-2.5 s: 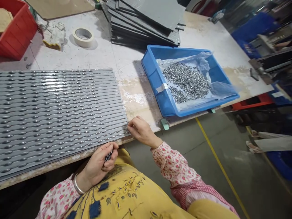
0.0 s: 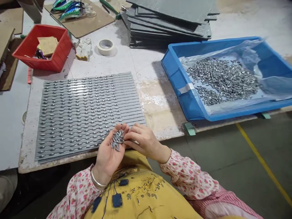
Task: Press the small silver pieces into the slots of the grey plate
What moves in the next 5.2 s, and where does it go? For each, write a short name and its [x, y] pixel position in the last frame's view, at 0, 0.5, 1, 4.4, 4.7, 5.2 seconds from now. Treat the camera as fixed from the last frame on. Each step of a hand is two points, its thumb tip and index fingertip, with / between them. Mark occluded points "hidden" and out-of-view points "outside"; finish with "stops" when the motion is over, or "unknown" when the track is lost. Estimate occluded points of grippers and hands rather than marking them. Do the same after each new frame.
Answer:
handful of small silver pieces: [117, 139] [117, 149] [118, 155] hidden [133, 142] [129, 142]
left hand: [114, 132]/[118, 125] [120, 140]/[124, 140] [124, 142]/[129, 142] unknown
right hand: [125, 142]/[125, 141] [135, 129]/[133, 129] [129, 129]/[130, 131] [156, 121]/[155, 120] [150, 126]/[149, 126] [145, 125]/[146, 126]

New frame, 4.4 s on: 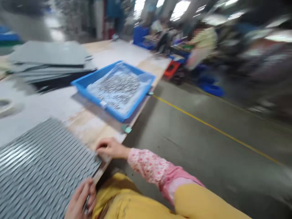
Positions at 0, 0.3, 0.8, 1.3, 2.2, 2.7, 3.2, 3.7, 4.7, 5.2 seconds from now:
handful of small silver pieces: hidden [82, 201] [76, 207] [68, 210] [64, 217] [63, 215] outside outside outside outside
small silver piece: hidden hidden hidden [77, 195] [73, 182] [78, 174] [81, 173] hidden hidden hidden
right hand: [95, 155]/[95, 154] [94, 162]/[94, 163] [91, 164]/[92, 164] [78, 197]/[80, 194] [73, 183]/[76, 183] [77, 177]/[81, 176] [83, 171]/[86, 172] [74, 196]/[77, 189] [73, 181]/[73, 183] [72, 179]/[73, 179]

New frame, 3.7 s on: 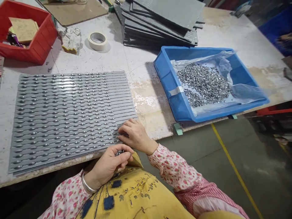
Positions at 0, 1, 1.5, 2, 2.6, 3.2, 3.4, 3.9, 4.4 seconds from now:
handful of small silver pieces: [120, 153] [115, 148] [115, 147] [114, 148] [114, 145] [120, 142] [123, 146] [123, 149] [116, 142]
small silver piece: hidden hidden hidden hidden hidden [130, 141] [137, 127] [136, 123] hidden
left hand: [131, 153]/[133, 154] [124, 146]/[127, 148] [124, 145]/[125, 146] [124, 146]/[125, 147] [123, 143]/[123, 143] [129, 138]/[127, 143] [127, 136]/[130, 135] [129, 138]/[129, 140] [126, 138]/[122, 142]
right hand: [118, 136]/[121, 134] [127, 127]/[126, 129] [129, 126]/[127, 126] [123, 128]/[123, 129] [121, 126]/[123, 127] [132, 142]/[131, 140] [138, 128]/[138, 130] [137, 123]/[139, 123] [126, 140]/[126, 140]

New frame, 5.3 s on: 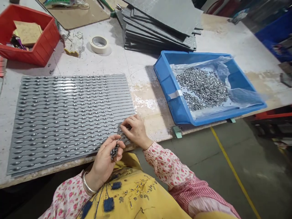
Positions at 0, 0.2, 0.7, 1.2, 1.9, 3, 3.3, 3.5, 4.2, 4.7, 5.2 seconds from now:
left hand: [117, 141]/[121, 138] [118, 141]/[119, 140] [121, 139]/[120, 139] [118, 139]/[119, 137] [123, 143]/[124, 142] [124, 142]/[124, 143] [124, 142]/[124, 142] [124, 141]/[123, 141] [124, 138]/[127, 138] [124, 139]/[126, 138] [122, 140]/[122, 141]
right hand: [122, 126]/[123, 128] [122, 125]/[123, 127] [124, 139]/[125, 139] [132, 128]/[131, 129] [131, 130]/[131, 132] [128, 124]/[128, 126] [127, 123]/[128, 124] [128, 123]/[129, 124] [138, 121]/[137, 121] [134, 123]/[136, 124] [125, 140]/[124, 140]

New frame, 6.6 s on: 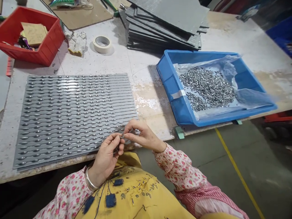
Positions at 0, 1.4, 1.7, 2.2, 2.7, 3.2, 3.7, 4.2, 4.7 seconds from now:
handful of small silver pieces: [116, 148] [116, 150] [119, 148] [120, 151] [114, 147] [115, 147] [115, 148] [113, 142] [116, 147]
small silver piece: hidden [123, 143] [136, 121] [134, 118] hidden hidden hidden hidden hidden
small silver piece: hidden hidden hidden hidden [123, 138] [121, 118] [119, 119] hidden hidden
small silver piece: hidden hidden hidden hidden hidden hidden hidden [120, 137] [130, 116]
left hand: [120, 138]/[121, 136] [122, 138]/[122, 138] [122, 137]/[126, 134] [126, 138]/[127, 140] [122, 137]/[121, 139] [119, 137]/[121, 133] [119, 138]/[120, 135] [120, 137]/[119, 139] [118, 137]/[120, 136]
right hand: [125, 135]/[126, 135] [125, 142]/[126, 139] [138, 120]/[137, 121] [135, 118]/[136, 120] [125, 140]/[124, 138] [121, 118]/[122, 119] [120, 118]/[122, 119] [121, 136]/[122, 137] [132, 116]/[134, 116]

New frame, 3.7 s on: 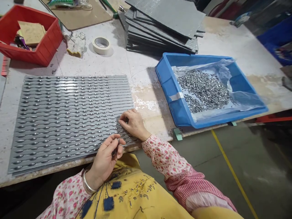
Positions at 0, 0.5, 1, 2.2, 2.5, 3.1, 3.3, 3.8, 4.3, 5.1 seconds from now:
handful of small silver pieces: [115, 151] [113, 145] [115, 149] [115, 152] [115, 151] [115, 151] [114, 149] [119, 147] [117, 152] [115, 149]
small silver piece: hidden [119, 139] [130, 118] [127, 115] [129, 114] [125, 119] [124, 118] hidden hidden hidden
right hand: [120, 120]/[121, 121] [121, 139]/[122, 139] [132, 118]/[133, 118] [131, 116]/[130, 117] [132, 116]/[130, 117] [126, 119]/[126, 121] [127, 119]/[127, 120] [132, 124]/[131, 125] [134, 117]/[134, 118] [124, 131]/[123, 132]

